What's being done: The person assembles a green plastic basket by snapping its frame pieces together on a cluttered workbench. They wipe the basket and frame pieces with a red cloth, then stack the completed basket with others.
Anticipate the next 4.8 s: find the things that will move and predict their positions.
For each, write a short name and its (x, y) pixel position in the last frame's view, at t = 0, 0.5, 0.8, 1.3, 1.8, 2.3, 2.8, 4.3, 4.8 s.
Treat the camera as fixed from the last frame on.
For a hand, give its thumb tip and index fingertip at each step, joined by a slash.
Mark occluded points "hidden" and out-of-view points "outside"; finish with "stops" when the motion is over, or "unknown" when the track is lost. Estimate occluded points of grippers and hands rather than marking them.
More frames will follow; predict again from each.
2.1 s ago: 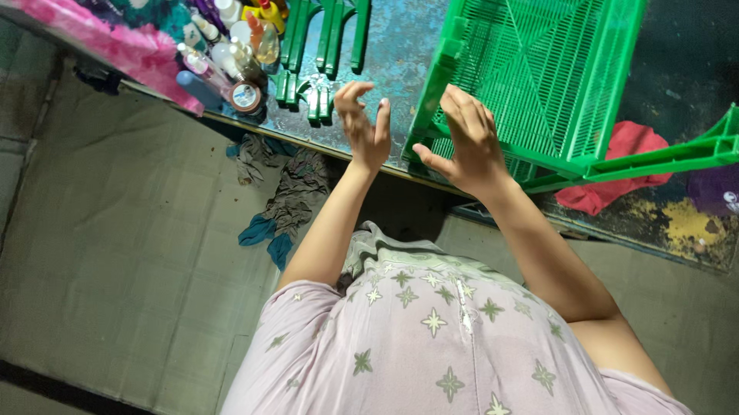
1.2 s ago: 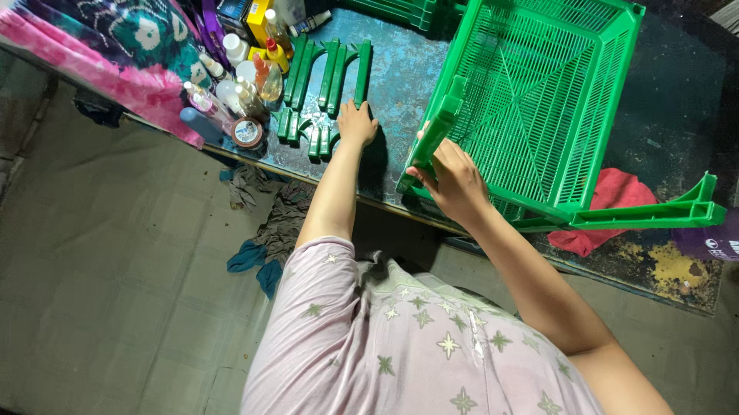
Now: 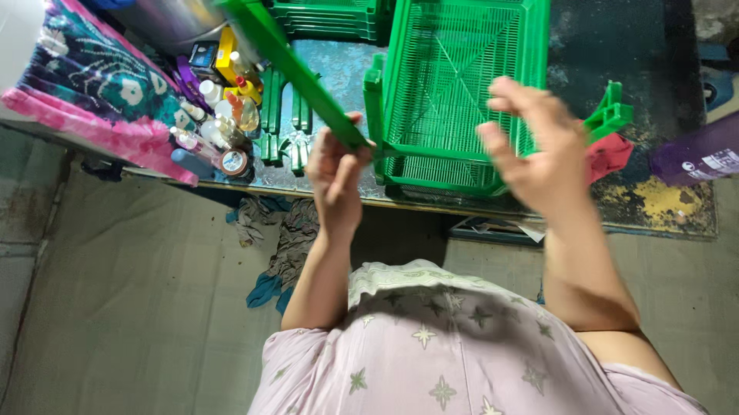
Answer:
green plastic tiered rack: (464, 92) (464, 92) (471, 85) (473, 74) (473, 84) (456, 71) (485, 59) stops
green plastic rack leg: (294, 71) (468, 134) (469, 134) (394, 105) (343, 94) (345, 137) (509, 130) (559, 140) (531, 143)
red cloth: (606, 157) (606, 157) (606, 157) (606, 157) (606, 157) (606, 157) (606, 157) (517, 160) (545, 147)
left hand: (359, 148)/(354, 121) (476, 195)/(463, 172) (470, 194)/(455, 173) (394, 158)/(393, 132) (357, 144)/(356, 112) (369, 191)/(370, 174) (477, 187)/(477, 175) (487, 192)/(491, 164) (484, 173)/(487, 163)
right hand: (485, 127)/(502, 88) (596, 97)/(594, 88) (525, 141)/(533, 110) (480, 157)/(482, 137) (422, 163)/(436, 148) (386, 127)/(389, 115) (554, 154)/(564, 143) (501, 169)/(523, 147) (526, 161)/(549, 137)

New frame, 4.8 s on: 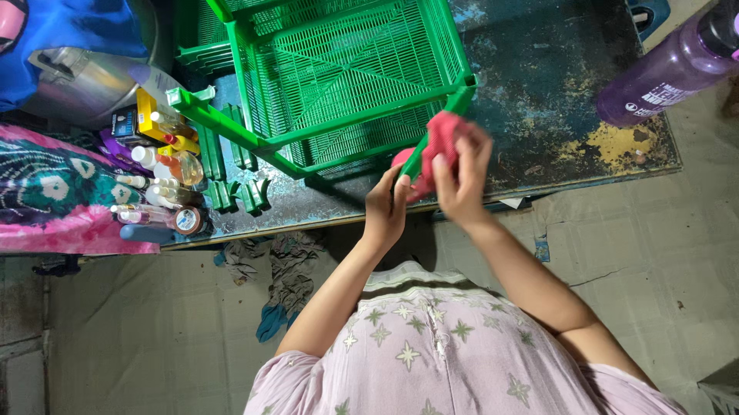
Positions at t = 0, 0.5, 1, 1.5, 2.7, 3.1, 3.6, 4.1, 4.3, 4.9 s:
green plastic tiered rack: (346, 78) (346, 78) (346, 78) (346, 78) (346, 78) (345, 73) (345, 70) (346, 64) (345, 60) (344, 57)
green plastic rack leg: (420, 152) (435, 155) (423, 174) (408, 163) (472, 125) (550, 60) (513, 24) (495, 24) (497, 26) (495, 53)
red cloth: (439, 150) (467, 122) (445, 154) (436, 155) (489, 149) stops
left hand: (406, 178)/(409, 165) (401, 186)/(421, 197) (435, 200)/(424, 180) (417, 188)/(413, 172) (450, 158)/(454, 130) (437, 122)/(422, 85) (427, 108)/(422, 90) (427, 103)/(422, 95) (424, 103)/(422, 95) (426, 107)/(422, 101)
right hand: (443, 156)/(457, 126) (475, 114)/(500, 83) (451, 122)/(463, 130) (440, 126)/(451, 114) (460, 130)/(462, 95) (547, 31)/(542, 48) outside/(506, 10) outside/(482, 12) outside/(486, 14) (485, 39)/(490, 41)

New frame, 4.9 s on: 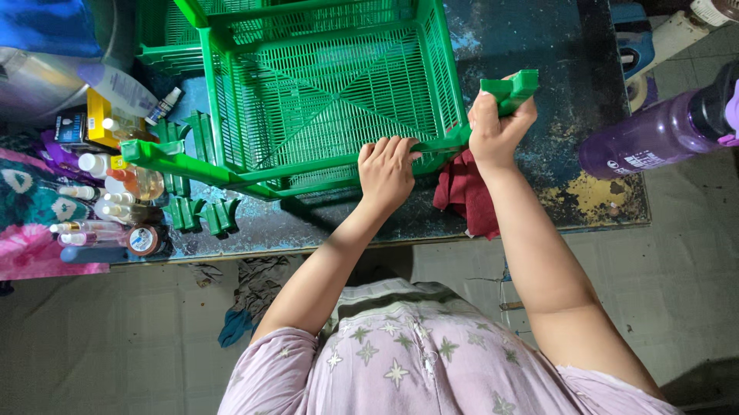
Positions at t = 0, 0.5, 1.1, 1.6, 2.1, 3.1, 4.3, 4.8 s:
green plastic tiered rack: (333, 98) (331, 104) (319, 120) (327, 103) (333, 70) (374, 50) (384, 50) (383, 60)
green plastic rack leg: (494, 106) (487, 110) (489, 121) (493, 112) (463, 65) (482, 8) outside (555, 5)
left hand: (417, 148)/(414, 141) (415, 159)/(413, 137) (229, 215)/(206, 198) (246, 196)/(251, 167) (260, 167)/(288, 153) (317, 44)/(319, 49) outside outside
right hand: (485, 89)/(490, 91) (479, 91)/(484, 95) (406, 160)/(448, 123) (287, 197)/(282, 156) (290, 176)/(292, 136) (320, 134)/(333, 110) (304, 136)/(321, 104) (310, 172)/(324, 116)

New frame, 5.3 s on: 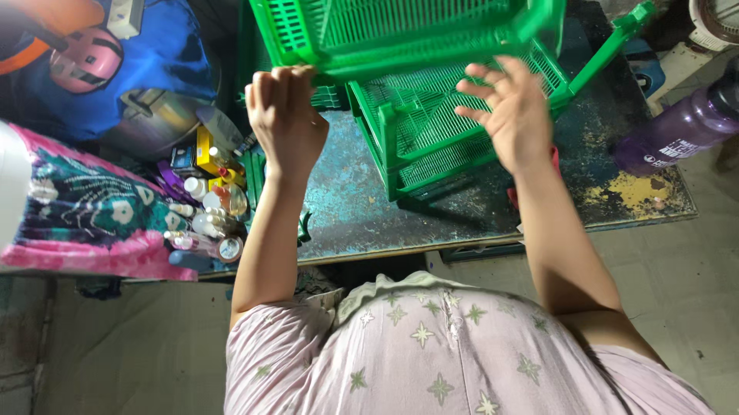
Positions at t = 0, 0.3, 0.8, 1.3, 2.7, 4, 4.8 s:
red cloth: (552, 167) (552, 167) (552, 167) (552, 167) (508, 144) (427, 224) (453, 227)
green plastic basket tray: (410, 23) (464, 79) (472, 113) (438, 165) (436, 239) (434, 243) (459, 249)
left hand: (303, 97)/(310, 72) (341, 137)/(351, 118) (404, 184)/(343, 155) (385, 215)/(361, 198) (365, 271)/(364, 261) (366, 259)/(371, 255) (390, 258)/(390, 247)
right hand: (530, 78)/(494, 56) (564, 100)/(563, 57) (510, 164)/(521, 139) (444, 231)/(455, 203) (503, 175)/(502, 163) (421, 238)/(449, 194) (450, 234)/(464, 222)

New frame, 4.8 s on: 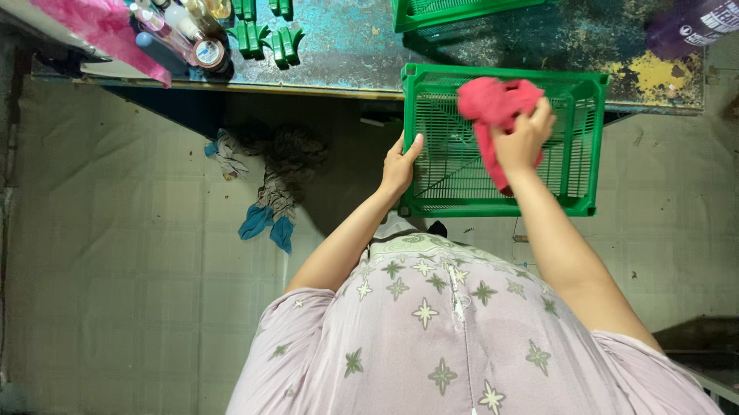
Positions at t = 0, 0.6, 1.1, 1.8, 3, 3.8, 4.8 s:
red cloth: (499, 115) (440, 138) (505, 119) (490, 119) (512, 128) (490, 140) (599, 47)
green plastic basket tray: (502, 141) (493, 126) (470, 117) (455, 105) (457, 177) (464, 181) (429, 112)
left hand: (418, 138)/(418, 127) (403, 134)/(410, 131) (387, 125)/(395, 128) (376, 128)/(376, 119) (410, 184)/(422, 155) (417, 180)/(433, 154) (342, 137)/(327, 111)
right hand: (491, 124)/(513, 113) (437, 151)/(442, 117) (501, 133)/(514, 94) (496, 129)/(500, 97) (495, 119)/(498, 101) (472, 134)/(455, 118) (612, 34)/outside

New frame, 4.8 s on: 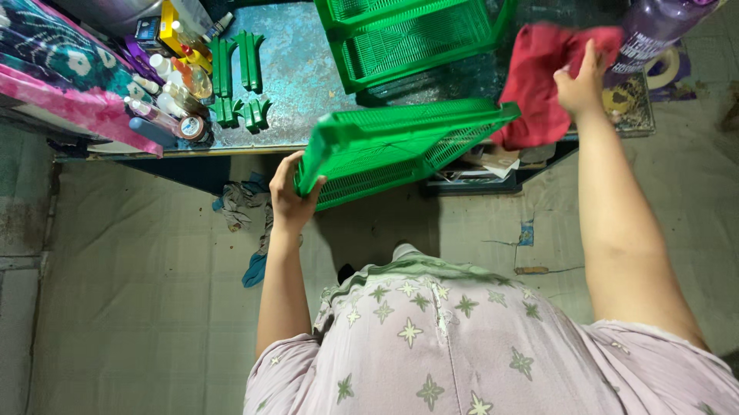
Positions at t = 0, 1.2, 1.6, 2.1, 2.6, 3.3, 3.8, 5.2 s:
red cloth: (548, 81) (544, 132) stops
green plastic basket tray: (398, 148) outside outside outside outside outside outside outside
left hand: (322, 176)/(306, 154) (213, 18)/outside outside outside outside outside (332, 40)/(376, 52) outside
right hand: (559, 69)/(592, 31) outside outside outside outside outside outside outside

